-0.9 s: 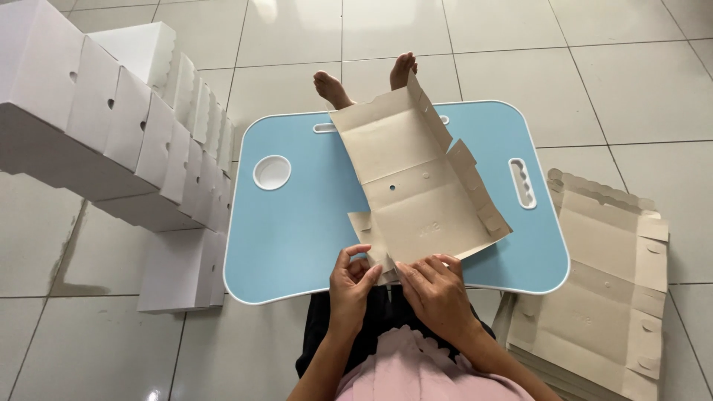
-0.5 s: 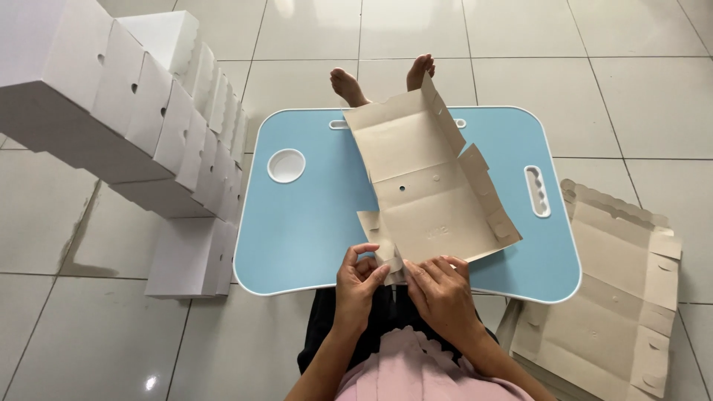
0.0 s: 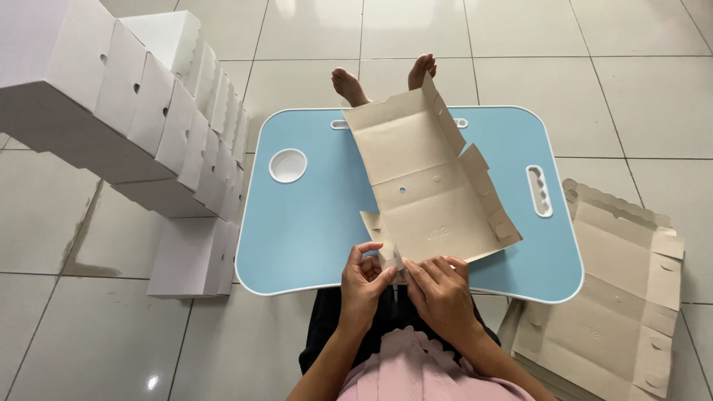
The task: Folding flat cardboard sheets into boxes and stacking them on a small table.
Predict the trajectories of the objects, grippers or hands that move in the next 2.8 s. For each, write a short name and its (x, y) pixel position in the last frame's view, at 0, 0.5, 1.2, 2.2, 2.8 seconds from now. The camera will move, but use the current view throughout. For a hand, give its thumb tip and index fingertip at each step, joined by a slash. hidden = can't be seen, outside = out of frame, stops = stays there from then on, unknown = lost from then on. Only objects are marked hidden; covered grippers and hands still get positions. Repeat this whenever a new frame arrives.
beige foldable cardboard box sheet: (424, 183) (424, 182) (411, 175) (402, 156) (401, 159)
left hand: (396, 268)/(383, 248) (387, 261)/(370, 241) (404, 195)/(405, 171) (436, 156)/(445, 142) (439, 173)/(445, 163)
right hand: (408, 273)/(403, 262) (398, 271)/(393, 261) (483, 196)/(483, 195) (463, 171)/(460, 169) (454, 172)/(453, 173)

